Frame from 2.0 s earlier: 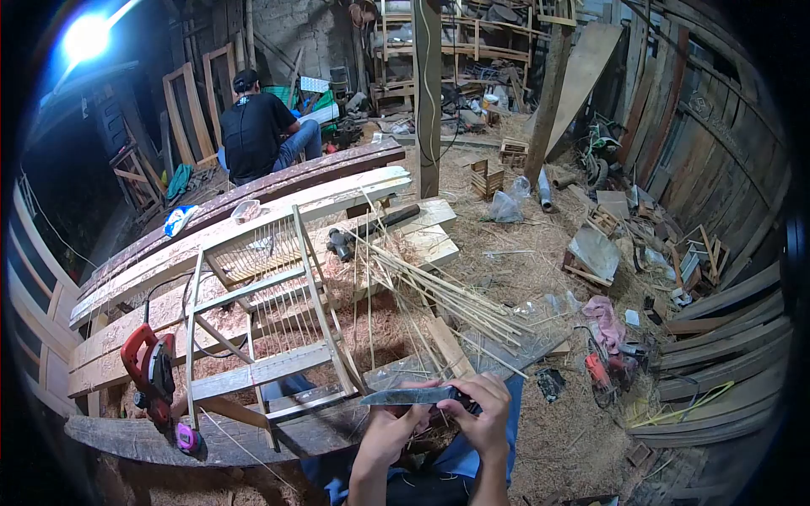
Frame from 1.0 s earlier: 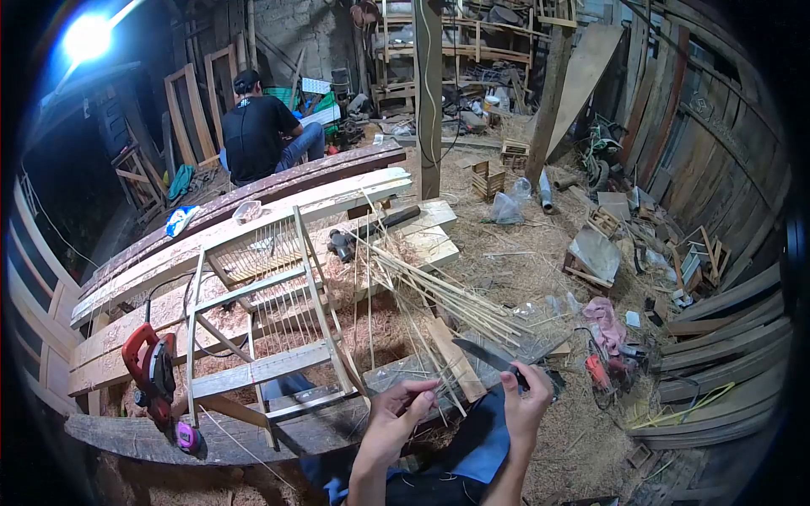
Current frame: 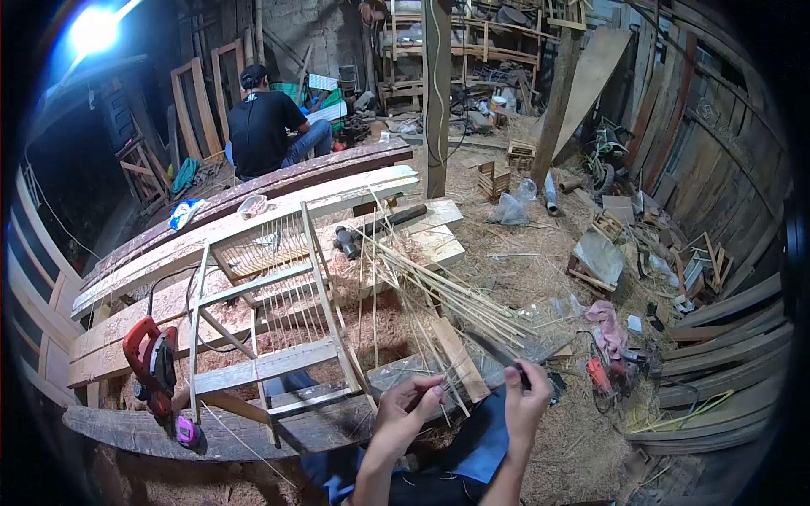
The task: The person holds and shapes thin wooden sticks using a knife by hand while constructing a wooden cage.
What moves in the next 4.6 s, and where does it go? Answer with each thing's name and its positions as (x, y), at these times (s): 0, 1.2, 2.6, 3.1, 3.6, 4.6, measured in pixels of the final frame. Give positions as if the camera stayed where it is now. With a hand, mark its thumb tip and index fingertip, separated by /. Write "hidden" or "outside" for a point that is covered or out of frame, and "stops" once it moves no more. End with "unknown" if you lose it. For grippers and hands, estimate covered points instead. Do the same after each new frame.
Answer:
knife with black handle: (500, 355) (490, 372) (447, 390) (488, 373) (447, 390) (454, 388)
left hand: (440, 385)/(443, 377) (446, 390)/(449, 376) (443, 399)/(442, 409) (442, 397)/(450, 371) (444, 398)/(452, 407) (441, 404)/(449, 408)
right hand: (506, 365)/(516, 361) (495, 378)/(505, 370) (461, 392)/(477, 379) (496, 381)/(505, 371) (458, 393)/(476, 377) (466, 393)/(480, 378)

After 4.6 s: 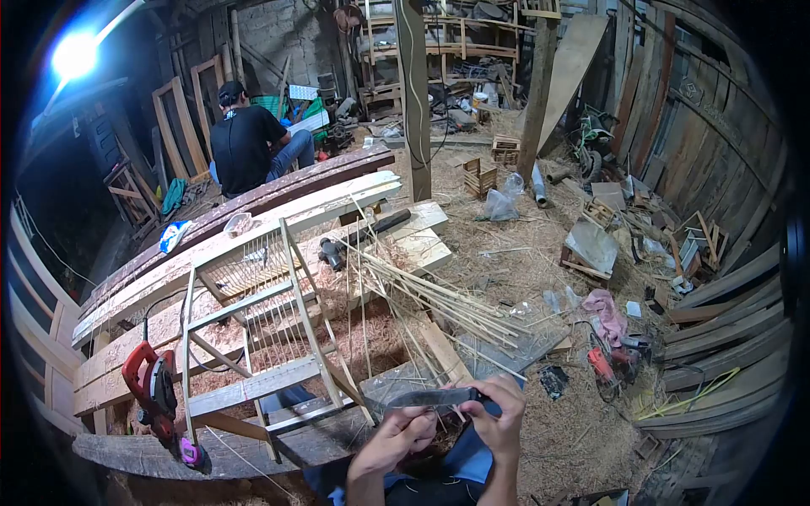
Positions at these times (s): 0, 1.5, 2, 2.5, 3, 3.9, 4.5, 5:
knife with black handle: (443, 397) (432, 397) (457, 380) (525, 361) (431, 395) (501, 337) (490, 347) (490, 349)
thin wooden stick: (419, 416) (408, 415) (403, 404) (371, 391) (413, 415) (411, 401) (426, 394) (437, 402)
left hand: (431, 413)/(440, 416) (424, 412)/(433, 413) (418, 399)/(425, 384) (376, 394)/(379, 369) (430, 408)/(438, 390) (421, 392)/(430, 384) (431, 395)/(437, 382) (439, 402)/(440, 391)
right hand: (454, 401)/(469, 385) (446, 401)/(462, 384) (468, 385)/(486, 374) (531, 371)/(542, 365) (440, 399)/(455, 382) (507, 365)/(518, 347) (497, 375)/(504, 360) (483, 370)/(486, 364)

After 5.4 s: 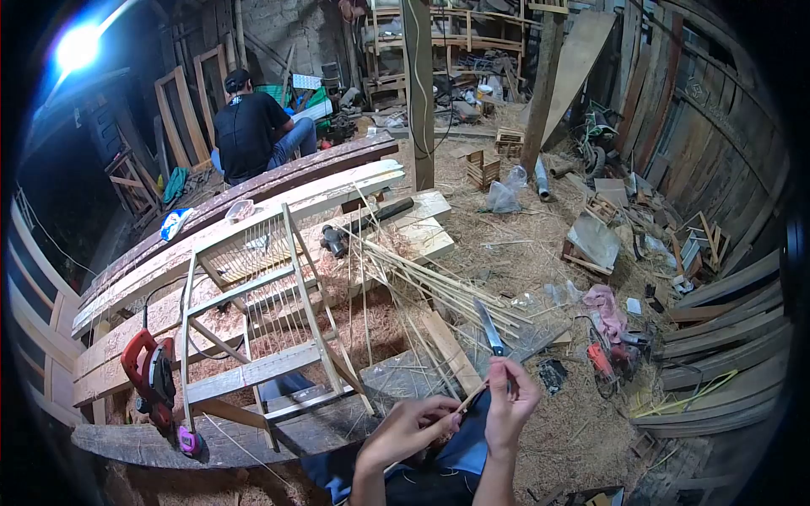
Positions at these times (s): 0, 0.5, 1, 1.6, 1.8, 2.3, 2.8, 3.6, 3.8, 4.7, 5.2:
knife with black handle: (492, 338) (494, 335) (495, 336) (495, 339) (495, 341) (501, 336) (489, 355) (417, 390) (429, 401) (422, 391) (428, 392)
thin wooden stick: (456, 412) (445, 410) (440, 405) (426, 388) (424, 387) (425, 388) (421, 382) (417, 399) (432, 407) (417, 401) (426, 402)
left hand: (457, 415)/(460, 406) (441, 415)/(445, 407) (438, 405)/(441, 398) (437, 383)/(442, 370) (431, 380)/(437, 368) (431, 380)/(439, 367) (424, 378)/(428, 366) (428, 391)/(430, 387) (442, 398)/(442, 395) (429, 387)/(429, 378) (436, 395)/(435, 391)
right hand: (492, 364)/(489, 361) (497, 361)/(492, 351) (471, 367)/(468, 359) (491, 364)/(503, 348) (499, 371)/(517, 348) (511, 363)/(522, 343) (489, 370)/(488, 359) (430, 396)/(443, 380) (445, 403)/(455, 387) (442, 392)/(453, 378) (441, 392)/(452, 376)

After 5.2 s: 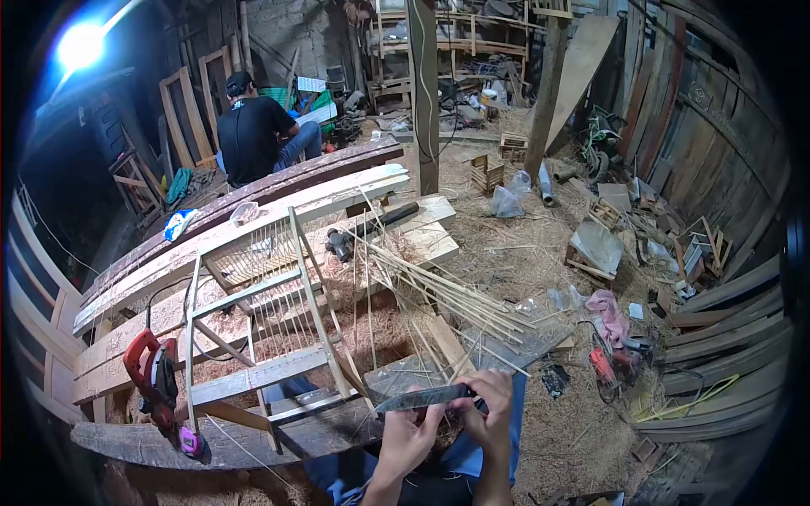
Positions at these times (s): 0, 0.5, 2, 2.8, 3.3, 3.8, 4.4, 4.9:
knife with black handle: (433, 396) (484, 371) (446, 370) (425, 370) (424, 368) (421, 374) (431, 371) (439, 371)
thin wooden stick: (432, 406) (414, 389) (448, 393) (434, 387) (433, 388) (433, 389) (446, 390) (453, 392)
left hand: (441, 399)/(440, 395) (416, 383)/(415, 386) (453, 393)/(439, 391) (437, 384)/(437, 379) (438, 387)/(436, 389) (435, 388)/(439, 397) (444, 389)/(446, 396) (454, 391)/(450, 400)
right hand: (447, 396)/(457, 380) (492, 378)/(502, 366) (463, 382)/(480, 367) (451, 385)/(466, 366) (451, 384)/(464, 367) (449, 387)/(462, 368) (459, 383)/(471, 366) (467, 384)/(479, 367)

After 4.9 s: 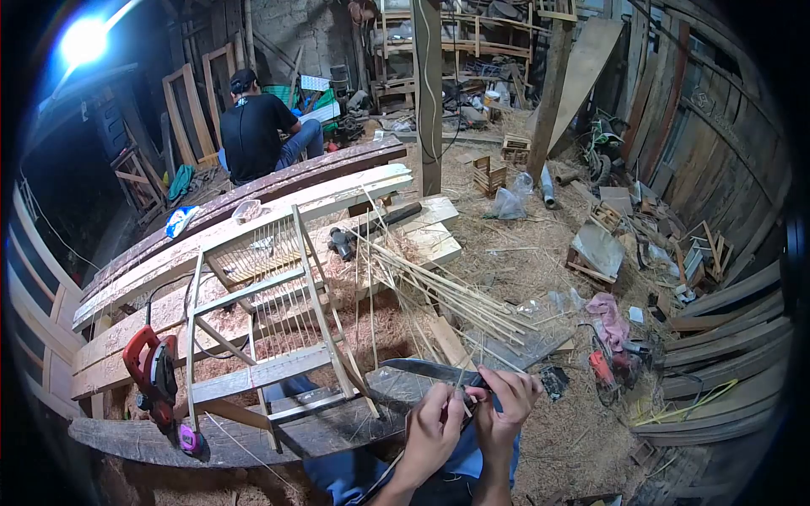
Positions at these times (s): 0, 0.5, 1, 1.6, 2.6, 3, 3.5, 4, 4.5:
knife with black handle: (442, 372) (532, 338) (528, 359) (489, 362) (431, 395) (431, 400) (494, 376) (433, 404) (428, 398)
thin wooden stick: (456, 392) (440, 401) (429, 392) (416, 386) (440, 405) (440, 410) (432, 394) (425, 413) (439, 407)
left hand: (457, 392)/(453, 401) (440, 400)/(438, 410) (436, 390)/(432, 391) (422, 384)/(416, 368) (451, 395)/(452, 392) (446, 397)/(447, 392) (436, 393)/(436, 391) (436, 392)/(435, 392) (444, 401)/(443, 395)
right hand: (469, 384)/(481, 368) (541, 358)/(548, 349) (523, 369)/(535, 357) (504, 377)/(517, 363) (447, 399)/(468, 386) (447, 405)/(462, 393) (505, 372)/(517, 371) (454, 402)/(472, 394) (445, 402)/(457, 393)

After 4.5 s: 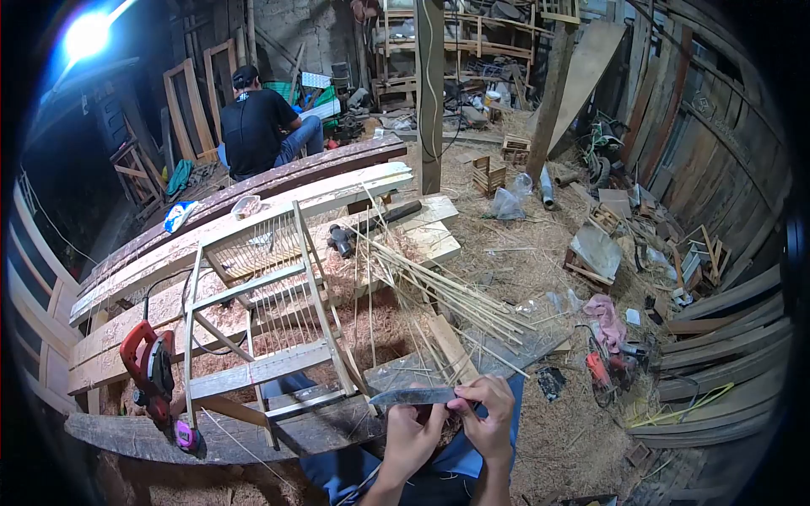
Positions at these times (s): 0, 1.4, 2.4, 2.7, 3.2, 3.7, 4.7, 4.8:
knife with black handle: (428, 396) (433, 394) (425, 384) (430, 394) (529, 356) (426, 389) (440, 382) (517, 366)
thin wooden stick: (438, 405) (443, 403) (431, 396) (438, 404) (421, 390) (433, 399) (447, 391) (397, 385)
left hand: (443, 399)/(442, 393) (446, 401)/(448, 395) (432, 389)/(439, 387) (443, 398)/(443, 392) (423, 387)/(425, 388) (437, 391)/(440, 380) (445, 389)/(448, 384) (404, 384)/(406, 382)
right hand: (444, 400)/(456, 391) (446, 398)/(465, 388) (438, 391)/(449, 385) (443, 393)/(457, 385) (537, 364)/(541, 367) (441, 392)/(457, 382) (457, 383)/(474, 375) (503, 366)/(516, 366)

